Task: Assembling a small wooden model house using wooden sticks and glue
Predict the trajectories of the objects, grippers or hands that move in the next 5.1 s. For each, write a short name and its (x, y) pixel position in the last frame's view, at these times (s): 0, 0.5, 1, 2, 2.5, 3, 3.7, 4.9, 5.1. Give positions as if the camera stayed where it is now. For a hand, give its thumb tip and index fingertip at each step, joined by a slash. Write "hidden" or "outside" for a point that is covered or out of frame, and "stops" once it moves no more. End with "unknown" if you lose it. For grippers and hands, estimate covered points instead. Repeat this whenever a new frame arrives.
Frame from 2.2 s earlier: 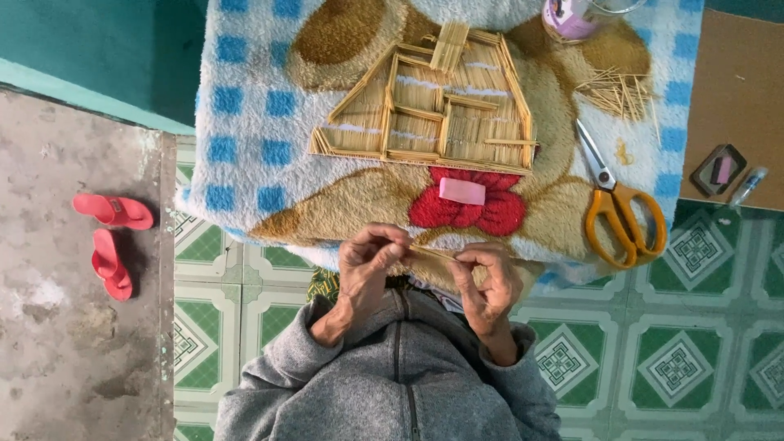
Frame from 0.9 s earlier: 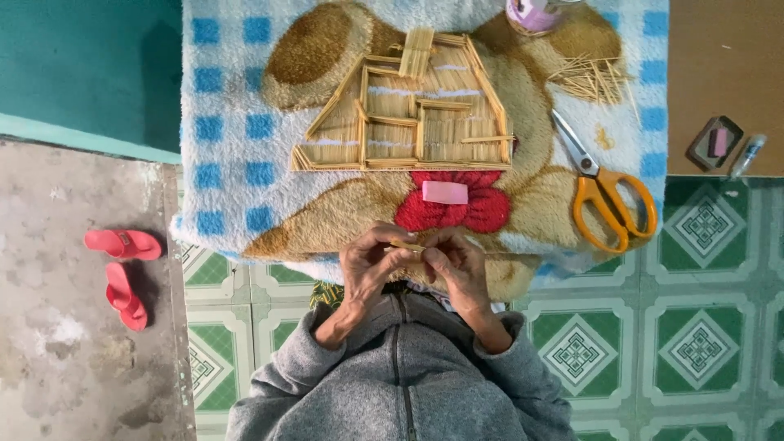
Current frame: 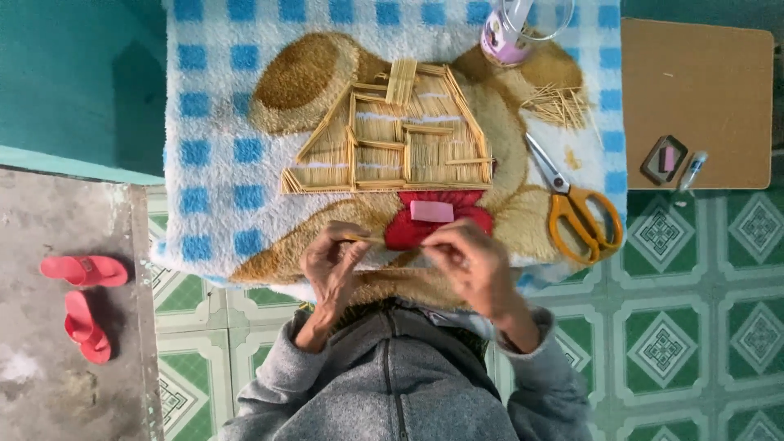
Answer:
small bundle of wooden sticks: (359, 239) (330, 214) (336, 210) (331, 176) (336, 165) (337, 171) stops
white plastic glue bottle: (519, 15) (519, 15) (519, 15) (441, 98) (434, 112) (398, 130) (390, 138) (386, 146) (385, 145)
left hand: (369, 241)/(362, 238) (344, 215)/(342, 215) (344, 215)/(343, 213) (346, 175)/(342, 172) (354, 164)/(350, 159) (353, 167)/(346, 162) (351, 170)/(343, 165) stops
right hand: (428, 251)/(426, 246) outside (502, 20)/(529, 9) (457, 90)/(443, 74) (436, 118)/(441, 84) (398, 144)/(396, 108) (386, 152)/(391, 117) (380, 152)/(397, 125) (379, 154)/(395, 125)

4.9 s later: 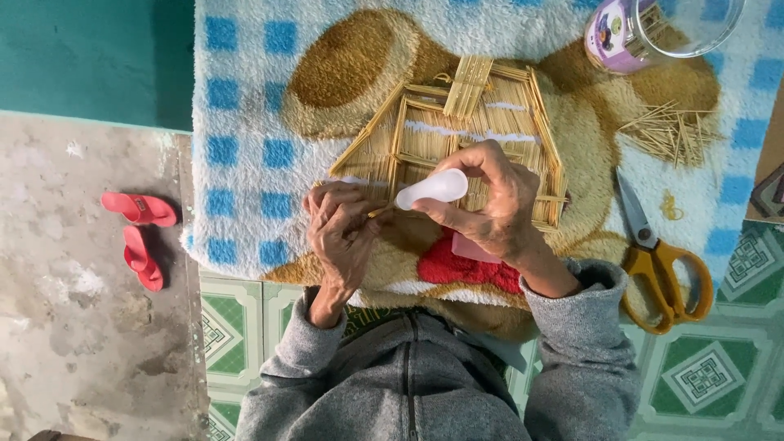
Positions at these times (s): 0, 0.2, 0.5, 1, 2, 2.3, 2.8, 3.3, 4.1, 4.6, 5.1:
small bundle of wooden sticks: (371, 214) (370, 215) (368, 216) (350, 237) (373, 281) (296, 235) (247, 152) (231, 154) stops
left hand: (385, 214)/(377, 206) (384, 215)/(377, 206) (381, 214)/(378, 204) (359, 234)/(352, 228) (386, 273)/(386, 270) (306, 231)/(314, 226) (246, 153)/(250, 160) (224, 160)/(230, 163) stops
right hand: (426, 202)/(452, 170) (423, 205)/(450, 170) (424, 201)/(451, 167) (426, 208)/(448, 171) (420, 214)/(441, 178) (419, 216)/(439, 179) (423, 214)/(441, 180) (421, 209)/(441, 171) stops

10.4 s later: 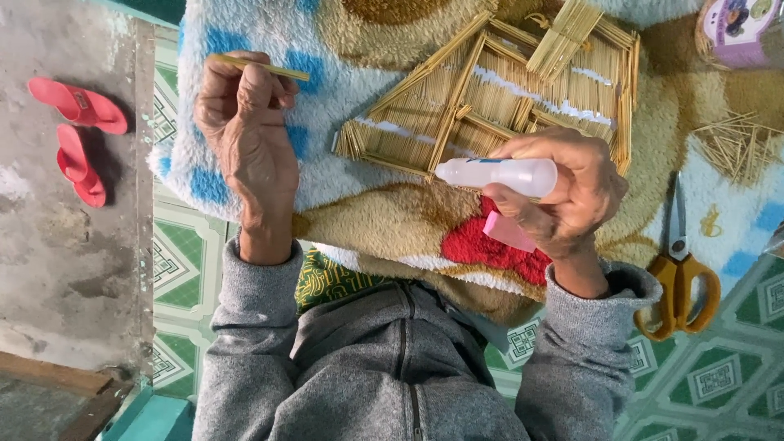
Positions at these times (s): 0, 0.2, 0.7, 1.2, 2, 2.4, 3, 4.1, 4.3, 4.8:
small bundle of wooden sticks: (262, 67) (260, 67) (264, 68) (263, 69) (265, 70) (267, 72) (277, 65) (338, 164) (394, 177) (431, 169)
white plastic glue bottle: (497, 175) (496, 173) (498, 174) (498, 174) (510, 172) (517, 167) (721, 128) outside stops
left hand: (254, 71)/(260, 79) (250, 74)/(256, 79) (254, 71)/(255, 82) (255, 73)/(255, 87) (253, 78)/(263, 73) (255, 77)/(266, 76) (269, 64)/(274, 73) (365, 177)/(355, 162) (426, 197)/(417, 173) (460, 182)/(448, 161)
right hand: (495, 184)/(535, 155) (496, 186)/(535, 153) (498, 179)/(539, 154) (493, 185)/(538, 148) (517, 178)/(556, 143) (529, 174)/(566, 140) outside/(761, 62) outside outside (732, 66)/(727, 60)

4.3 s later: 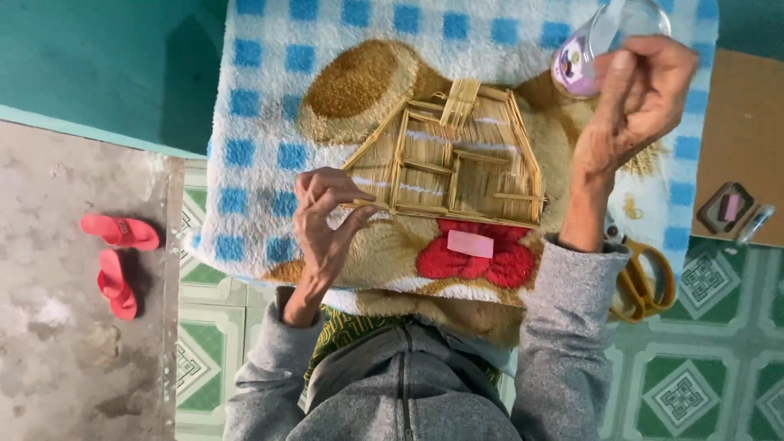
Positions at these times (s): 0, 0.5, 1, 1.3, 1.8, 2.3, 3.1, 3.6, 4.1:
small bundle of wooden sticks: (352, 201) (380, 194) (385, 194) (385, 194) (386, 195) (386, 192) (376, 195) stops
left hand: (376, 210)/(368, 197) (403, 200)/(392, 188) (407, 197)/(398, 187) (408, 199)/(397, 187) (413, 198)/(399, 191) (411, 192)/(395, 192) (396, 192)/(391, 192) stops
right hand: (633, 60)/(632, 49) (530, 90)/(525, 87) (509, 96)/(505, 98) (502, 97)/(496, 97) (498, 99)/(491, 101) (494, 101)/(486, 102) (423, 195)/(427, 184) (421, 217)/(429, 205) (420, 212)/(431, 207)

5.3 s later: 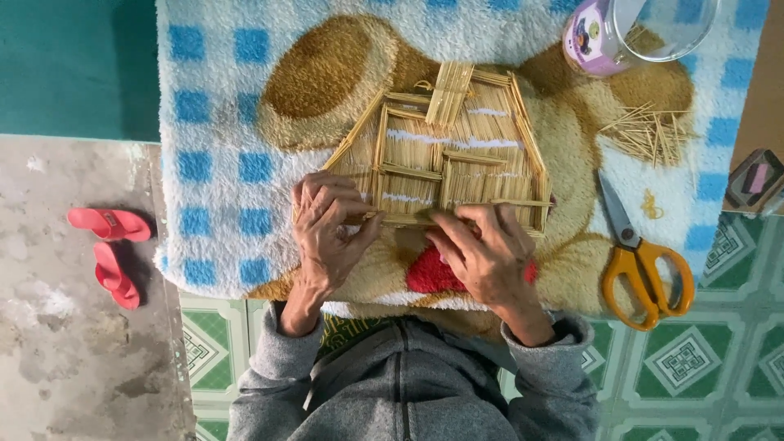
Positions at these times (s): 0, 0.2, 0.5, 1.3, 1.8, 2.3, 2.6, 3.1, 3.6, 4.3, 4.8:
right hand: (429, 228)/(438, 222) (425, 226)/(435, 224) (426, 225)/(433, 226) (416, 229)/(423, 223) (415, 228)/(424, 223) (417, 226)/(424, 222) (416, 227)/(423, 225) (415, 226)/(423, 223) (415, 226)/(424, 223) (419, 228)/(424, 221) (400, 224)/(406, 220)

